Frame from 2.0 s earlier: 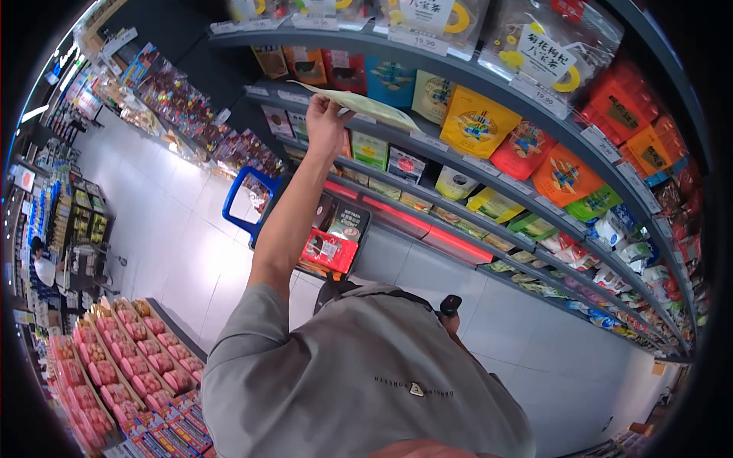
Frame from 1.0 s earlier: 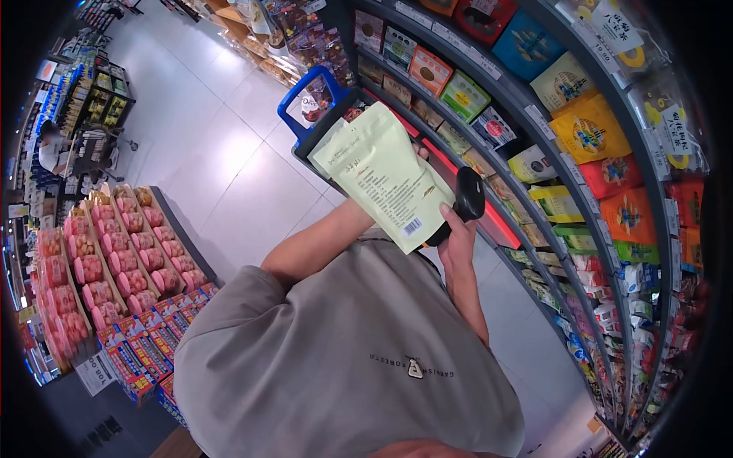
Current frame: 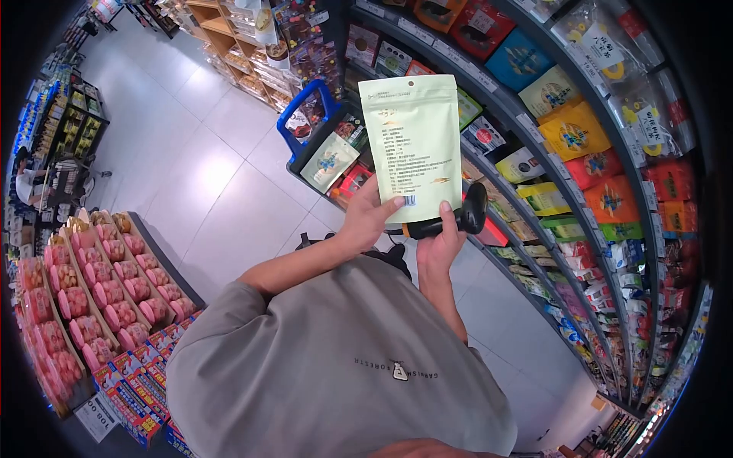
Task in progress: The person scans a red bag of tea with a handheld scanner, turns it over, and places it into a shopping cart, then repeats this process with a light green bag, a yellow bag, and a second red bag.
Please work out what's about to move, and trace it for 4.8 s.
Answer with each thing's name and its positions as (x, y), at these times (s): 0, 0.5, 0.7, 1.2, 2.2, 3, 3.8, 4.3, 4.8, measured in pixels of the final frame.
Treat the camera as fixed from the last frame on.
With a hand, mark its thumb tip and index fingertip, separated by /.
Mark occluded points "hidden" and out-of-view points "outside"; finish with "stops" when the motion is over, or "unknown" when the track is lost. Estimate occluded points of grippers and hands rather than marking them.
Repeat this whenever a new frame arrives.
light green tea bag: (413, 149) (412, 145) (410, 145) (409, 148) (425, 146) (438, 143) (436, 144) (427, 144) (401, 141)
black handheld barcode scanner: (468, 213) (462, 215) (459, 215) (451, 221) (467, 221) (482, 216) (481, 216) (473, 217) (454, 215)
left hand: (404, 201)/(402, 171) (401, 214)/(398, 169) (397, 215)/(395, 168) (390, 215)/(392, 172) (407, 213)/(409, 171) (425, 210)/(423, 168) unknown
right hand: (446, 204)/(451, 189) (442, 203)/(447, 188) (438, 203)/(444, 189) (431, 209)/(438, 195) (444, 210)/(455, 196) (461, 208)/(469, 197) (460, 207)/(467, 196) (451, 208)/(456, 197) (429, 206)/(438, 191)

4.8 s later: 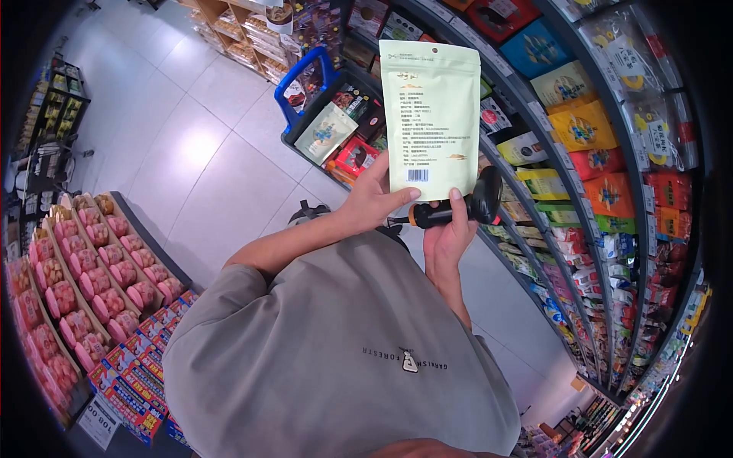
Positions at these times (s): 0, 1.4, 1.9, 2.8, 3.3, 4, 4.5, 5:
light green tea bag: (432, 120) (420, 129) (453, 137) (434, 142) (398, 134) (406, 148) (375, 155) (437, 183)
black handheld barcode scanner: (480, 202) (468, 213) (502, 220) (460, 237) (450, 223) (477, 222) (416, 241) (375, 221)
left hand: (420, 193)/(416, 146) (403, 200)/(399, 151) (437, 200)/(408, 134) (403, 147)/(450, 144) (364, 140)/(404, 135) (386, 166)/(394, 150) (362, 153)/(381, 146) (375, 174)/(405, 186)
right hand: (457, 191)/(464, 175) (443, 201)/(455, 186) (473, 206)/(493, 194) (427, 220)/(454, 201) (406, 213)/(433, 190) (441, 207)/(463, 200) (369, 227)/(385, 211) (363, 237)/(375, 216)

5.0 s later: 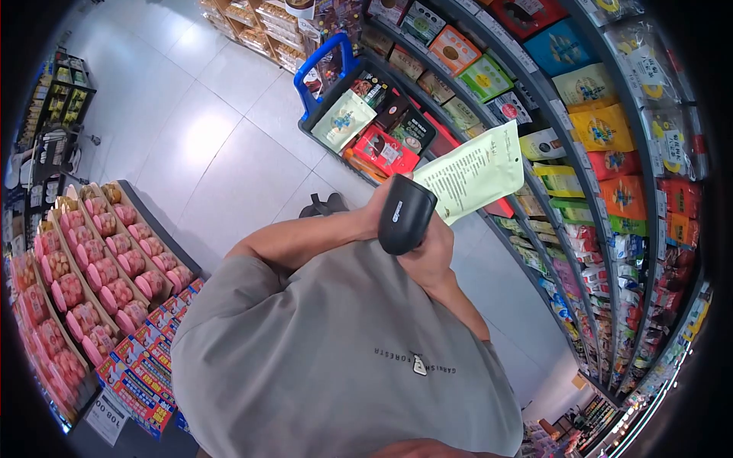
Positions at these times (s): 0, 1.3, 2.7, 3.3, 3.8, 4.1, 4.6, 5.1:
light green tea bag: (464, 177) (420, 120) (441, 154) (492, 221) (486, 208) (487, 205) (474, 173) (421, 110)
black handheld barcode scanner: (404, 215) (469, 203) (506, 209) (513, 194) (521, 194) (520, 194) (515, 166) (470, 136)
left hand: (402, 166)/(431, 179) (389, 140)/(406, 134) (398, 175)/(412, 164) (447, 215)/(472, 210) (451, 197)/(476, 185) (454, 202)/(472, 184) (444, 183)/(457, 163) (401, 117)/(406, 108)
right hand: (391, 231)/(405, 210) (446, 226)/(446, 211) (497, 202)/(495, 191) (513, 199)/(499, 195) (505, 215)/(505, 193) (504, 215)/(505, 191) (494, 182)/(500, 162) (458, 134)/(458, 131)

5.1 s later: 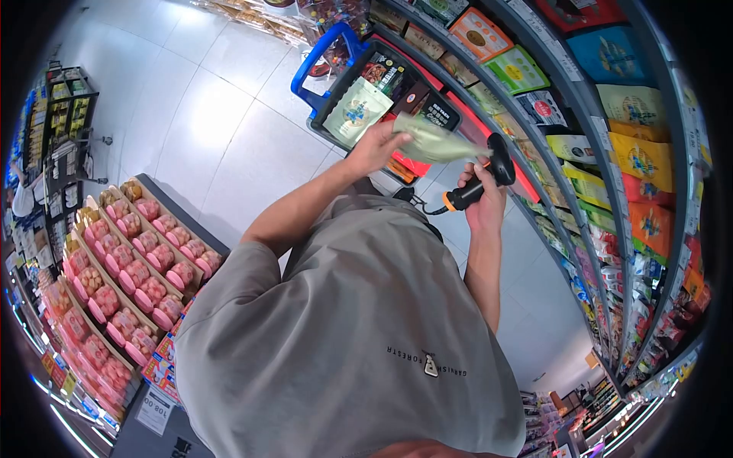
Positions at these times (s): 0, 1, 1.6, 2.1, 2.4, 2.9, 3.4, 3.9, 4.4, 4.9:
light green tea bag: (435, 142) (356, 122) (355, 118) (353, 117) (352, 115) (346, 109) stops
yellow tea bag: (641, 161) (641, 161) (641, 161) (641, 161) (641, 161) (641, 161) (641, 161) (642, 160) (637, 140) (636, 124)
black handheld barcode scanner: (493, 167) (460, 240) (455, 239) (453, 237) (457, 238) (458, 222) (503, 246) (523, 256) (530, 256) (529, 251)
left hand: (412, 143)/(419, 128) (346, 103)/(341, 100) (370, 121)/(367, 95) (370, 129)/(362, 101) (362, 136)/(361, 107) (386, 140)/(391, 127) (572, 140)/(580, 126) (634, 145)/(634, 131) (628, 119)/(629, 114) (620, 101)/(625, 99)
right hand: (478, 166)/(480, 158) (448, 232)/(454, 231) (442, 232)/(447, 231) (440, 232)/(446, 231) (442, 231)/(448, 230) (440, 219)/(441, 222) (488, 243)/(489, 245) (510, 252)/(511, 255) stops

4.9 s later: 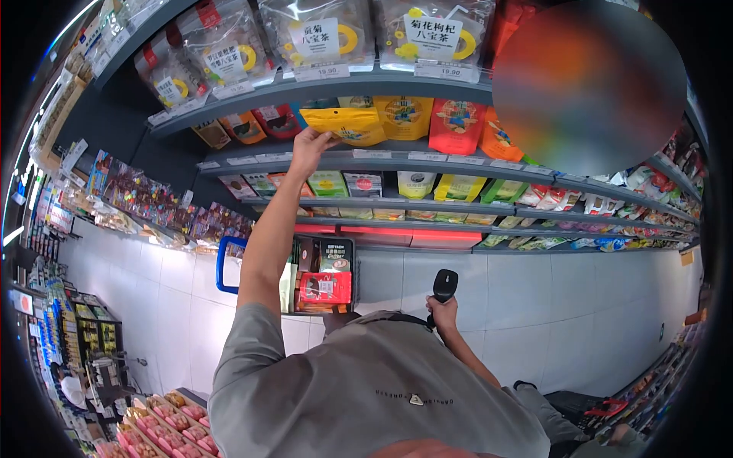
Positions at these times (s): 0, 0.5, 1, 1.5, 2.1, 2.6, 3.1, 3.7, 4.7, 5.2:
yellow tea bag: (346, 125) (347, 261) (349, 307) (284, 308) (254, 302) (238, 303) (245, 306) (246, 311) (261, 306) (280, 281)
black handheld barcode scanner: (443, 287) (429, 274) (387, 273) (344, 293) (317, 327) (294, 360) (290, 364) (296, 353) (313, 322) (341, 290)
left hand: (329, 131)/(334, 123) (327, 256)/(329, 254) (322, 306)/(320, 300) (270, 309)/(281, 294) (263, 328)/(272, 314) (247, 322)/(255, 311) (253, 327)/(264, 317) (251, 331)/(261, 322) (267, 340)/(267, 324) (288, 318)/(286, 301)
right hand: (428, 298)/(432, 299) (418, 278)/(418, 277) (389, 277)/(379, 282) (332, 311)/(336, 289) (296, 335)/(308, 317) (287, 381)/(292, 371) (287, 387)/(294, 379) (288, 369)/(289, 355) (299, 332)/(305, 317) (326, 304)/(329, 287)

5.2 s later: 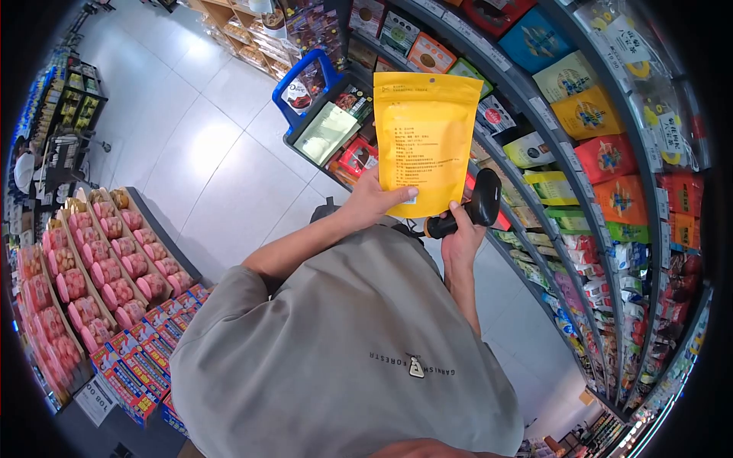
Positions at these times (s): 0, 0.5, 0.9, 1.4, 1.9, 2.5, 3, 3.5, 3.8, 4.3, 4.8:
yellow tea bag: (424, 143) (465, 149) (490, 144) (496, 150) (473, 149) (468, 135) (468, 137) (468, 136) (472, 138) (477, 139) (484, 138)
black handheld barcode scanner: (480, 203) (514, 212) (527, 213) (532, 219) (523, 212) (516, 209) (518, 211) (517, 209) (519, 211) (521, 209) (525, 209)
left hand: (414, 191)/(415, 168) (458, 199)/(458, 174) (479, 198)/(471, 164) (478, 204)/(475, 172) (459, 211)/(452, 171) (447, 202)/(442, 160) (448, 202)/(444, 159) (447, 202)/(442, 157) (450, 204)/(445, 160) (457, 203)/(452, 161) (464, 201)/(459, 160)
right hand: (453, 203)/(465, 190) (490, 210)/(500, 195) (504, 212)/(513, 197) (513, 217)/(521, 202) (501, 213)/(508, 199) (492, 208)/(500, 193) (493, 210)/(504, 194) (492, 207)/(501, 191) (495, 209)/(503, 194) (496, 208)/(505, 191) (502, 206)/(510, 191)

